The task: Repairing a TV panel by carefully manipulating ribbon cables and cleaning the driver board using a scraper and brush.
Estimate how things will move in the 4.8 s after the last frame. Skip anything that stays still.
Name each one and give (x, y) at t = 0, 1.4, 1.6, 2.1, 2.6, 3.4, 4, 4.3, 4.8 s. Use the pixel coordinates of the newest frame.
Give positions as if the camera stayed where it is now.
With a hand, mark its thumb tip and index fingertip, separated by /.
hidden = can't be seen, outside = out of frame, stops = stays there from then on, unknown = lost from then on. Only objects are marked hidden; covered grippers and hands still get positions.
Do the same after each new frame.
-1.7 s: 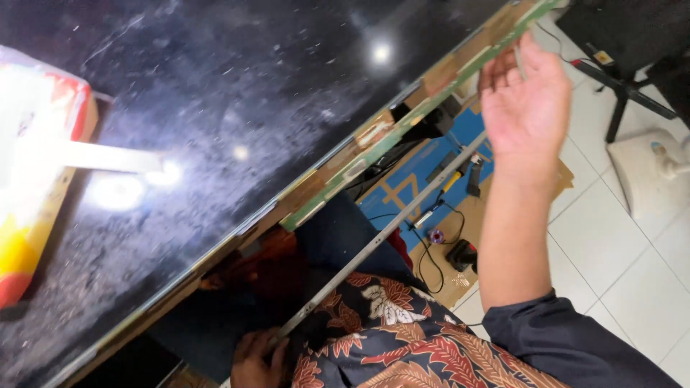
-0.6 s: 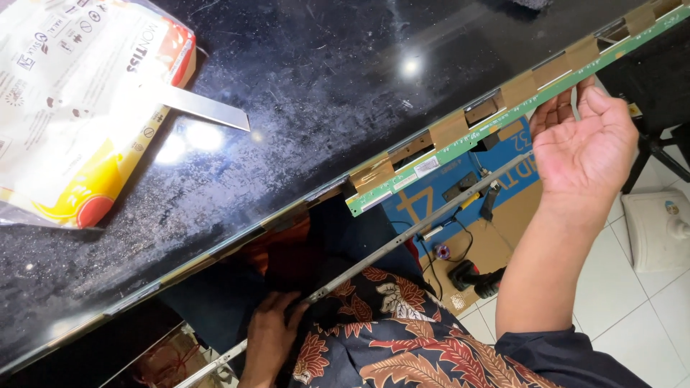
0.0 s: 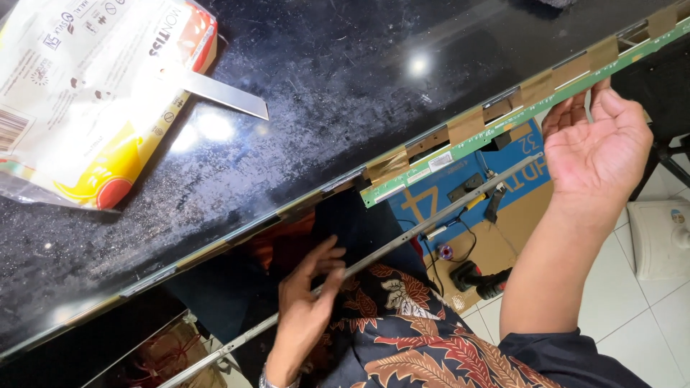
metal utility knife blade: (221, 93) (221, 93) (214, 86) (413, 123) (409, 151) (414, 149) stops
long green driver circuit board: (536, 110) (515, 117) (520, 116) (525, 112) (519, 119) stops
left hand: (341, 270)/(335, 238) (378, 213)/(386, 183) (376, 211)/(390, 189) (391, 212)/(391, 178) (394, 206)/(393, 177) stops
right hand: (603, 98)/(601, 75) (309, 102)/(309, 83) (231, 113)/(250, 90) (389, 184)/(384, 168) (385, 191)/(385, 181) (385, 187)/(387, 182) stops

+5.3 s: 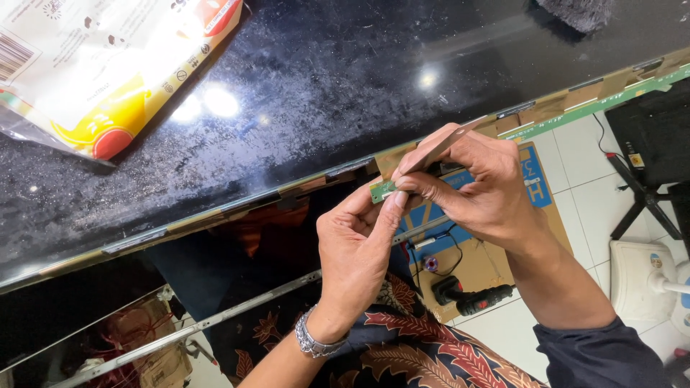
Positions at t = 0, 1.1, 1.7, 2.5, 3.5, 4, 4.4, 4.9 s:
metal utility knife blade: (440, 148) (450, 176) (454, 176) (455, 164) (355, 132) (350, 137) (346, 141) (438, 117)
long green driver circuit board: (543, 127) (540, 130) (539, 130) (539, 128) (562, 122) (562, 119) (567, 119) (534, 122)
right hand: (398, 178)/(399, 169) (403, 187)/(409, 177) (403, 191)/(410, 178) (406, 185)/(410, 171) (377, 175)/(376, 172) (377, 178)/(381, 170) (377, 181)/(380, 172) (406, 169)/(408, 159)

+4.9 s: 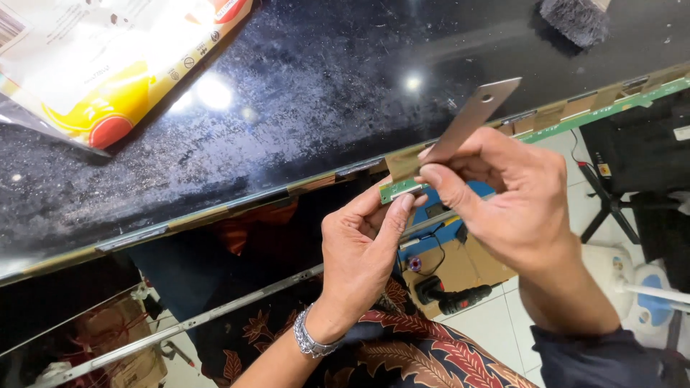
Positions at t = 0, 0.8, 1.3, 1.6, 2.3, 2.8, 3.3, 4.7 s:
metal utility knife blade: (468, 121) (448, 166) (446, 168) (446, 168) (446, 139) (448, 141) (443, 145) (461, 156)
long green driver circuit board: (552, 129) (507, 129) (511, 130) (512, 131) (521, 131) (527, 129) (529, 129) (542, 127)
left hand: (411, 201)/(417, 176) (398, 203)/(407, 175) (397, 203)/(407, 174) (397, 204)/(407, 174) (400, 202)/(409, 172) (403, 201)/(411, 171) stops
right hand: (424, 171)/(426, 161) (404, 185)/(419, 185) (405, 189)/(425, 192) (404, 189)/(430, 196) (409, 182)/(416, 183) (409, 181)/(417, 184) (405, 182)/(409, 178) (416, 187)/(421, 182)

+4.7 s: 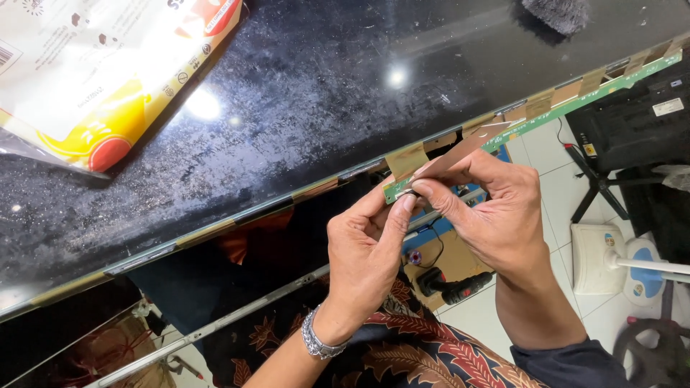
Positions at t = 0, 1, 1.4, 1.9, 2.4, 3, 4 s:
metal utility knife blade: (460, 151) (535, 139) (518, 147) (476, 158) (443, 162) (390, 184) (396, 198)
long green driver circuit board: (542, 119) (553, 123) (528, 121) stops
long green driver circuit board: hidden hidden hidden (109, 277) (57, 298) (26, 303) (60, 317)
left hand: (412, 201)/(417, 172) (384, 188)/(415, 177) (366, 196)/(386, 186) (310, 211)/(320, 202) (250, 240)/(242, 222) (62, 325)/(16, 296) (125, 328)/(114, 295)
right hand: (418, 185)/(423, 179) (472, 166)/(479, 158) (465, 175)/(469, 168) (426, 191)/(430, 185) (398, 196)/(404, 192) (360, 217)/(362, 212) (364, 234)/(362, 222)

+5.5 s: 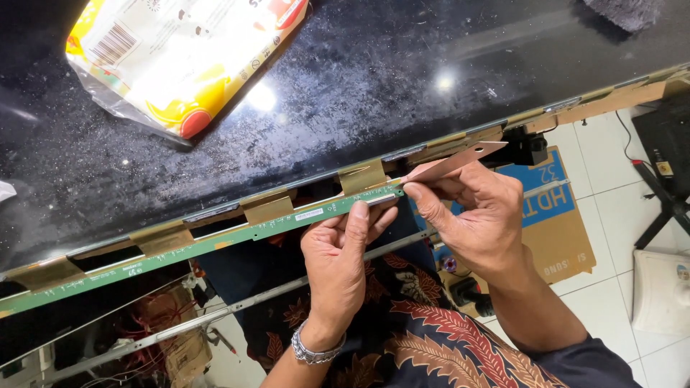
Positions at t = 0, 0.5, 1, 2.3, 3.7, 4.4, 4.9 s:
metal utility knife blade: (451, 163) (447, 173) (451, 175) (437, 144) (445, 141) (442, 149) (450, 148)

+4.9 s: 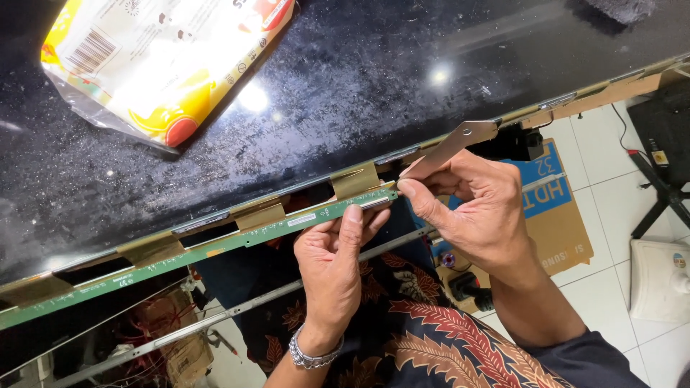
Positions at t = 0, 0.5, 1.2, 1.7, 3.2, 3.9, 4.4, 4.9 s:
metal utility knife blade: (444, 151) (444, 157) (436, 166) (441, 164) (514, 154) (443, 165) (438, 183) (430, 215)
long green driver circuit board: (567, 108) (567, 108) (567, 108) (567, 108) (573, 110) (550, 117) (541, 119) (530, 106)
left hand: (357, 209)/(377, 201) (356, 210)/(376, 198) (356, 211)/(374, 197) (357, 210)/(376, 201) (395, 201)/(398, 174) (390, 205)/(400, 175) (387, 204)/(400, 181) (381, 204)/(398, 180)
right hand: (404, 186)/(407, 180) (403, 188)/(407, 180) (393, 191)/(397, 183) (401, 191)/(407, 182) (455, 176)/(457, 171) (398, 184)/(402, 180) (392, 190)/(400, 189) (379, 202)/(394, 194)

